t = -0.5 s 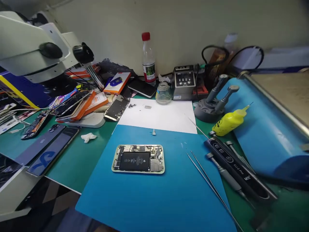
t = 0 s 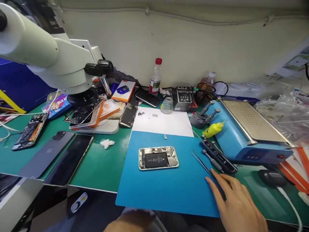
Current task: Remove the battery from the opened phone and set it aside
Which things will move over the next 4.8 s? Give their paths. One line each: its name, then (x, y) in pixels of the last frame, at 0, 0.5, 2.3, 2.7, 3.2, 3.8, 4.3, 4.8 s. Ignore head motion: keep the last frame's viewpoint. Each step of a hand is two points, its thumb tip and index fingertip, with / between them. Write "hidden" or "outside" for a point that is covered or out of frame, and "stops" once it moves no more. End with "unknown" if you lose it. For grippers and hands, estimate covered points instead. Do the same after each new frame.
metal tweezers: (205, 167) (204, 153) (186, 132) (188, 129) (185, 129) (183, 131) (179, 131) (180, 130)
small white cotton wad: (166, 137) (166, 137) (166, 135) (167, 134) (164, 131) (162, 129) (159, 130) (157, 132)
right hand: (212, 186)/(213, 172) (205, 154)/(207, 152) (173, 128)/(170, 130) (182, 124)/(178, 130) (183, 125)/(176, 132) (183, 129)/(175, 131) (179, 129)/(173, 132) (178, 129)/(172, 133)

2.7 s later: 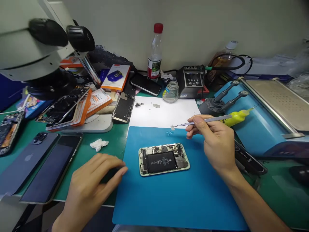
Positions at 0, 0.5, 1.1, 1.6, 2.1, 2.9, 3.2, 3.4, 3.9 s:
metal tweezers: (202, 121) (198, 122) (197, 125) (190, 124) (191, 122) (190, 123) (188, 123) (184, 123) (183, 123)
small white cotton wad: (173, 128) (169, 125) (167, 123) (162, 124) (159, 126) (156, 129) (157, 131) stops
left hand: (123, 167)/(124, 167) (159, 132)/(154, 133) (168, 125)/(167, 126) (163, 126)/(163, 126) (158, 129)/(157, 129) (155, 127)/(154, 124) (153, 134)/(155, 132) (153, 136)/(156, 133) (153, 136)/(157, 135)
right hand: (195, 115)/(188, 124) (198, 117)/(187, 127) (200, 123)/(186, 126) (194, 123)/(182, 127) (191, 123)/(181, 128) (185, 122)/(179, 127) (183, 122)/(178, 126) (180, 123)/(175, 127) (178, 124)/(172, 128)

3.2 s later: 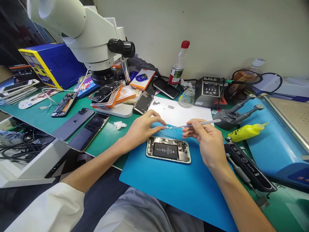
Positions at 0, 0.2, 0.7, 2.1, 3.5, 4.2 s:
metal tweezers: (197, 124) (192, 124) (191, 123) (190, 124) hidden (186, 135)
left hand: (164, 126)/(166, 125) (164, 127)/(167, 126) (164, 127)/(167, 128) (165, 125)/(164, 125) (119, 123)/(117, 125) (121, 125)/(125, 118)

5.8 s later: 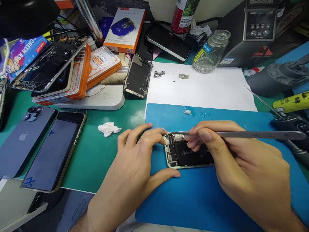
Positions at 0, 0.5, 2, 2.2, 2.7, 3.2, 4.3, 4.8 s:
metal tweezers: (234, 135) (260, 134) (245, 183) (273, 205) (263, 193) (295, 205) hidden hidden
left hand: (177, 168)/(165, 144) (175, 166)/(164, 144) (163, 178)/(162, 180) (166, 175)/(167, 177) (173, 173)/(175, 174) (173, 166)/(169, 149) (170, 164)/(165, 150) (163, 155)/(163, 152)
right hand: (205, 130)/(192, 141) (237, 126)/(218, 134) (252, 175)/(223, 183) (274, 192)/(242, 196) (252, 183)/(232, 190) (250, 177)/(238, 166) unknown

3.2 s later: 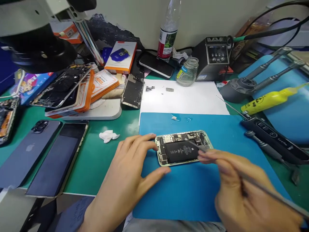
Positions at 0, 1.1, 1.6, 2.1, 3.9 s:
metal tweezers: (239, 174) hidden hidden (201, 151) (196, 142)
left hand: (162, 162)/(158, 148) (161, 162)/(156, 150) (155, 155)/(154, 151) (159, 156)/(153, 141) (158, 157)/(143, 155)

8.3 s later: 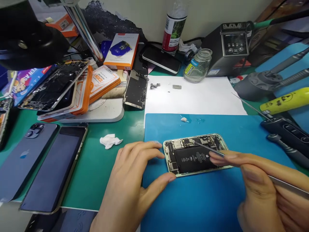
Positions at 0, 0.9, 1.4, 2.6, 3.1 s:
metal tweezers: (249, 169) (206, 162) hidden hidden (272, 162)
right hand: (232, 166)/(224, 152) (197, 173)/(191, 157) unknown

